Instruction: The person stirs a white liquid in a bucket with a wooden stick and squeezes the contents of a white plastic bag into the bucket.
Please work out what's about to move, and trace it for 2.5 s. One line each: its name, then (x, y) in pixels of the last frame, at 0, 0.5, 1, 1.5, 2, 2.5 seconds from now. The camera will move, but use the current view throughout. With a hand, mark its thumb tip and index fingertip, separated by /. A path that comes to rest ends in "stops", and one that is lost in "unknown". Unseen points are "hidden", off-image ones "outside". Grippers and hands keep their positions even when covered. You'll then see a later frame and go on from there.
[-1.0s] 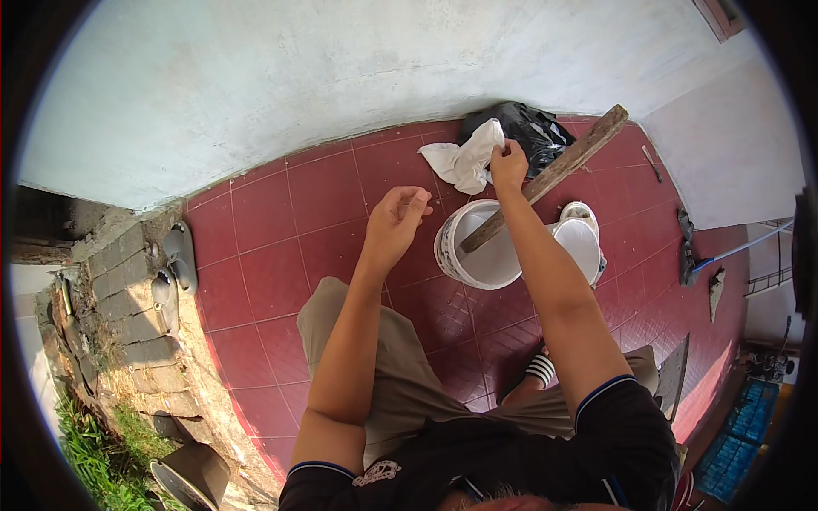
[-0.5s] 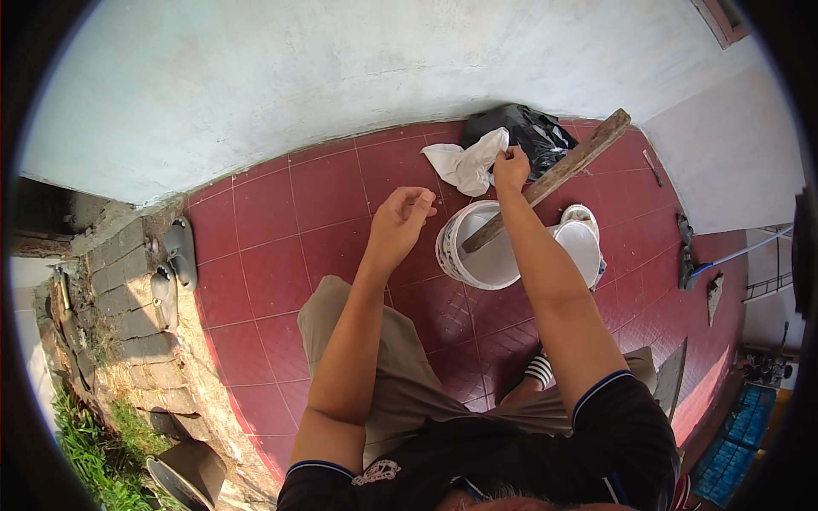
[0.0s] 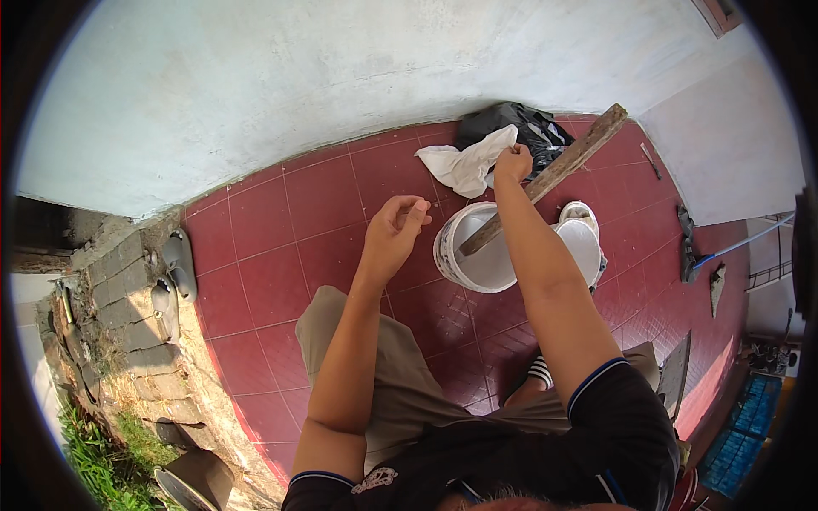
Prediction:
wooden stick: (547, 179) (547, 179) (546, 181) (589, 239) (574, 265) (549, 241)
left hand: (420, 199)/(423, 198) (415, 196)/(418, 197) (440, 192)/(442, 197) (442, 180)/(446, 186) (362, 126)/(358, 124) unknown
right hand: (508, 145)/(509, 142) (496, 146)/(512, 142) (537, 167)/(544, 173) (559, 231)/(561, 230) (553, 263)/(558, 258) (539, 254)/(541, 252)

